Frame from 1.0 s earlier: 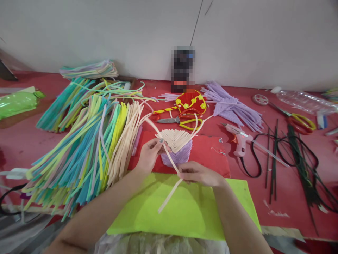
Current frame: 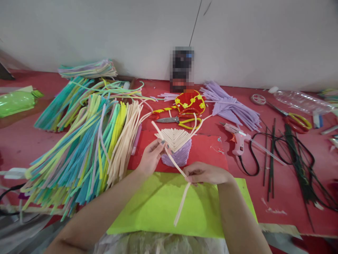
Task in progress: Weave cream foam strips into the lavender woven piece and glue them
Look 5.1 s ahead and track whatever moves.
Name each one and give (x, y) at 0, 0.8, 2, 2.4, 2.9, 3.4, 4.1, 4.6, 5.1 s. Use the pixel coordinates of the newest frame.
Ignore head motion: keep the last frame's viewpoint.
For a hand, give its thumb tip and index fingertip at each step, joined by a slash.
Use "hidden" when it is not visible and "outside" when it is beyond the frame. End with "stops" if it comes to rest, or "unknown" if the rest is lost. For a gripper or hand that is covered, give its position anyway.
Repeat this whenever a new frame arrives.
cream pipe cleaner strip: (182, 173) (195, 145) (189, 142) (189, 141) stops
left hand: (165, 142)/(165, 147) (176, 149)/(174, 154) (183, 170)/(181, 151) (181, 174)/(176, 153) (181, 173)/(177, 153) (181, 173)/(177, 153) (180, 172)/(176, 153) stops
right hand: (186, 182)/(195, 185) (193, 146)/(190, 150) (190, 138)/(190, 145) (189, 138)/(190, 145) (190, 137)/(191, 144) (191, 139)/(193, 143) (190, 137)/(194, 139) (196, 140)/(195, 137) (196, 139)/(196, 137)

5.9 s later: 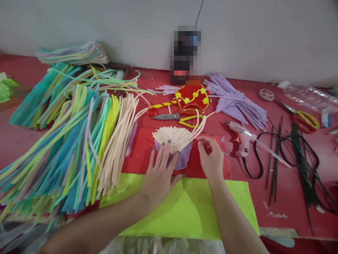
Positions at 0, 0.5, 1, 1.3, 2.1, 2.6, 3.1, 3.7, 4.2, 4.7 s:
left hand: (180, 172)/(177, 154) (176, 168)/(176, 162) (175, 167)/(178, 163) (176, 167)/(178, 163) (178, 172)/(184, 168) (180, 171)/(185, 159) (172, 161)/(172, 145) (174, 163)/(175, 147) (178, 171)/(178, 152) (179, 174)/(177, 152)
right hand: (202, 144)/(198, 141) (200, 144)/(196, 141) (199, 144)/(195, 142) (199, 145)/(195, 142) (199, 145)/(195, 143) (200, 145)/(196, 142) (199, 144)/(195, 143) (186, 145)/(189, 140) stops

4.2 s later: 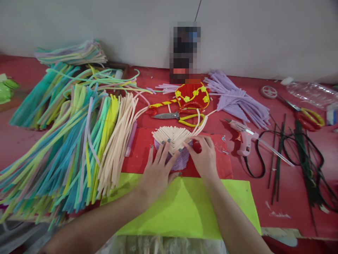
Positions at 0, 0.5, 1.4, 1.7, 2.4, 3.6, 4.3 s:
left hand: (178, 170)/(178, 152) (179, 173)/(177, 152) (178, 171)/(179, 153) (179, 171)/(180, 154) (169, 157)/(175, 144) (169, 156)/(180, 151) (170, 156)/(181, 150)
right hand: (186, 143)/(189, 139) (186, 143)/(189, 140) (199, 138)/(197, 136) (194, 141)/(195, 137) (193, 143)/(192, 141) (197, 139)/(195, 138) (199, 140)/(196, 137)

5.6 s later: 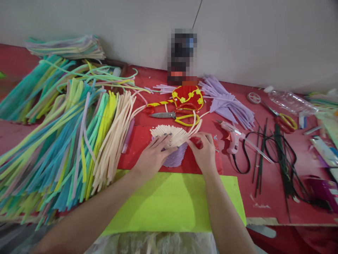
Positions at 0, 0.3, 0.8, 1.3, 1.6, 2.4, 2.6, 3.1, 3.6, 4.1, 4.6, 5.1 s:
left hand: (167, 153)/(176, 148) (168, 153)/(176, 148) (167, 151)/(173, 143) (173, 163)/(163, 144) (173, 161)/(160, 142) (171, 164)/(161, 144) (171, 165)/(161, 147) (168, 162)/(160, 144) (157, 147)/(159, 139) (146, 137)/(152, 132) (148, 139)/(151, 134) (147, 139)/(151, 136)
right hand: (189, 139)/(192, 138) (187, 140)/(189, 138) (176, 146)/(168, 136) (170, 151)/(167, 137) (170, 150)/(167, 136) (170, 150)/(168, 135) (169, 150)/(168, 135) (170, 150)/(168, 135) (174, 150)/(162, 143) (172, 151)/(161, 145) stops

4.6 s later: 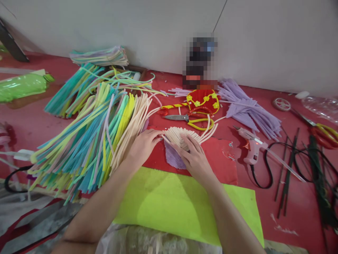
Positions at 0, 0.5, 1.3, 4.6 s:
cream pipe cleaner strip: (202, 141) (202, 142) (202, 142) (193, 152)
pink hot glue gun: (254, 143) (254, 143) (254, 143) (263, 142)
left hand: (160, 139)/(164, 134) (160, 138)/(163, 136) (162, 135)/(163, 136) (183, 164)/(183, 159)
right hand: (182, 153)/(172, 144) (182, 153)/(172, 144) (183, 153)/(172, 146) (256, 152)/(261, 149)

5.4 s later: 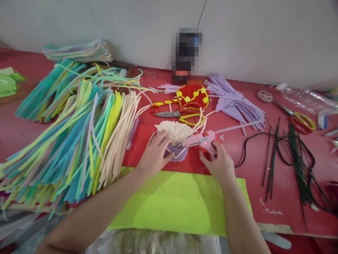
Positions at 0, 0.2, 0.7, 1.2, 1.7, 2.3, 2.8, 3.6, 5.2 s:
pink hot glue gun: (203, 140) (203, 140) (202, 140) (204, 140) (208, 140) (212, 139) (216, 138) (221, 136) (235, 136)
left hand: (171, 151)/(174, 145) (171, 151)/(174, 145) (171, 151)/(173, 144) (170, 151)/(173, 144) (170, 151)/(173, 144) (170, 151)/(174, 145) (170, 151)/(173, 144) (170, 151)/(173, 145) (176, 157)/(174, 156)
right hand: (201, 152)/(208, 145) (201, 153)/(207, 145) (200, 152)/(207, 146) (203, 152)/(208, 146) (206, 152)/(212, 145) (209, 151)/(217, 144) (212, 150)/(220, 143) (215, 149)/(225, 143) (227, 134)/(226, 136)

